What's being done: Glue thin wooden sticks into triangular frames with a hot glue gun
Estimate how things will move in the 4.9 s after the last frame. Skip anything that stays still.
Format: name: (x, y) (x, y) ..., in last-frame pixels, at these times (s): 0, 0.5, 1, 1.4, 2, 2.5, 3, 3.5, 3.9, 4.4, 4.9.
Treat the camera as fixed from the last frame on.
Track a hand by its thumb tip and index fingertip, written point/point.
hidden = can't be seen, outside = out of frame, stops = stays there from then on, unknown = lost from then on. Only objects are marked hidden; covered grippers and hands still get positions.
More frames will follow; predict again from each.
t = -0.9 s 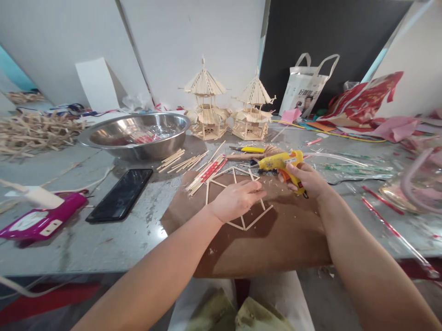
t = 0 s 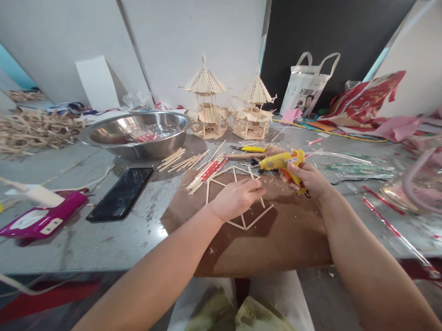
yellow hot glue gun: (284, 161) (301, 160) (298, 166) stops
thin wooden stick: (258, 188) (257, 187) (258, 191) (259, 190) (261, 185) (259, 188) (261, 192) (259, 195) (258, 196) stops
left hand: (255, 195)/(264, 193) (249, 188)/(260, 183) (247, 191)/(258, 185) (250, 192)/(260, 181) (260, 196)/(254, 197) (270, 215)/(258, 214) (250, 201)/(239, 204) (233, 190)/(234, 190) (233, 191)/(236, 189) (232, 190)/(231, 193) (233, 193)/(230, 196)
right hand: (289, 165)/(284, 174) (303, 155)/(298, 161) (276, 172)/(278, 173) (262, 191)/(267, 187) (270, 193)/(263, 191) (268, 192)/(266, 195) (265, 195)/(265, 199) (263, 197)/(263, 201) (263, 199)/(262, 201) (262, 199)/(260, 202) (261, 198)/(258, 201)

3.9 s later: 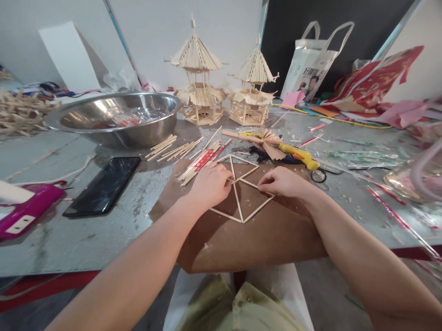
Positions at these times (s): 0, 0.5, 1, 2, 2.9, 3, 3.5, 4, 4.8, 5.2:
left hand: (228, 182)/(232, 180) (228, 181)/(226, 184) (228, 184)/(225, 187) (229, 184)/(226, 187) (229, 184)/(227, 188) (230, 184)/(226, 188) (228, 184)/(226, 187) (259, 201)/(247, 197) (264, 206)/(253, 206) (264, 206)/(254, 207)

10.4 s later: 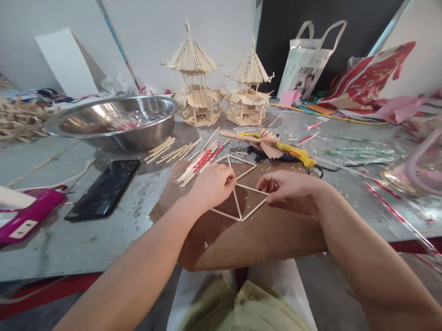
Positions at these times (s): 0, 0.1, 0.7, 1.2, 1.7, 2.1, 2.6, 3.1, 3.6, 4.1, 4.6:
left hand: (235, 180)/(232, 184) (228, 176)/(228, 179) (221, 176)/(224, 178) (223, 177)/(226, 178) (228, 179)/(228, 181) (230, 180)/(228, 181) (226, 176)/(227, 177) (223, 177)/(229, 177) (189, 151)/(192, 152) (181, 161)/(181, 159) (173, 161)/(171, 161)
right hand: (270, 202)/(259, 193) (272, 202)/(259, 193) (271, 198)/(259, 193) (272, 198)/(259, 193) (270, 199)/(259, 193) (270, 199)/(259, 193) (263, 185)/(264, 187) (266, 189)/(264, 188) (266, 171)/(267, 174) (267, 168)/(269, 172) (267, 167)/(268, 170)

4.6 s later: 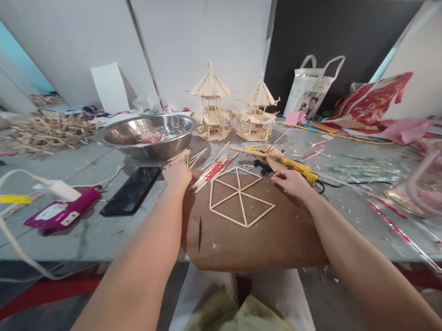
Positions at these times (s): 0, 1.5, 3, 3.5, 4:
thin wooden stick: (188, 160) (269, 189) stops
left hand: (189, 169)/(187, 169) (244, 185)/(242, 186) (246, 188)/(242, 185) stops
right hand: (273, 178)/(273, 182) (265, 182)/(274, 190) (263, 184)/(269, 190) stops

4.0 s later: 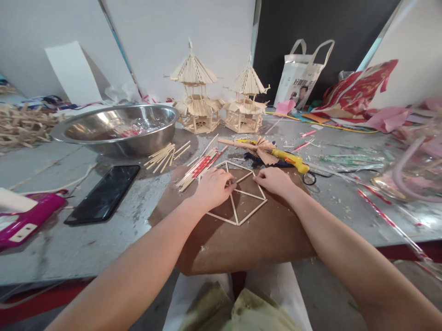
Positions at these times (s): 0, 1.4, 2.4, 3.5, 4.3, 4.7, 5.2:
yellow hot glue gun: (291, 158) (291, 158) (286, 153) (278, 148) (276, 149) (276, 152) (275, 154)
thin wooden stick: (260, 187) (256, 171) (231, 165) (233, 164) (229, 165) (204, 151) (164, 155)
left hand: (235, 185)/(233, 183) (252, 180)/(250, 168) (236, 163)/(235, 167) (234, 166)/(236, 170) (232, 163)/(234, 165) (205, 159)/(205, 162) (171, 159)/(169, 167)
right hand: (255, 179)/(259, 184) (257, 166)/(254, 170) (291, 156)/(293, 156) (274, 162)/(270, 161) (274, 157)/(270, 164) (274, 159)/(271, 164) (272, 161)/(269, 166)

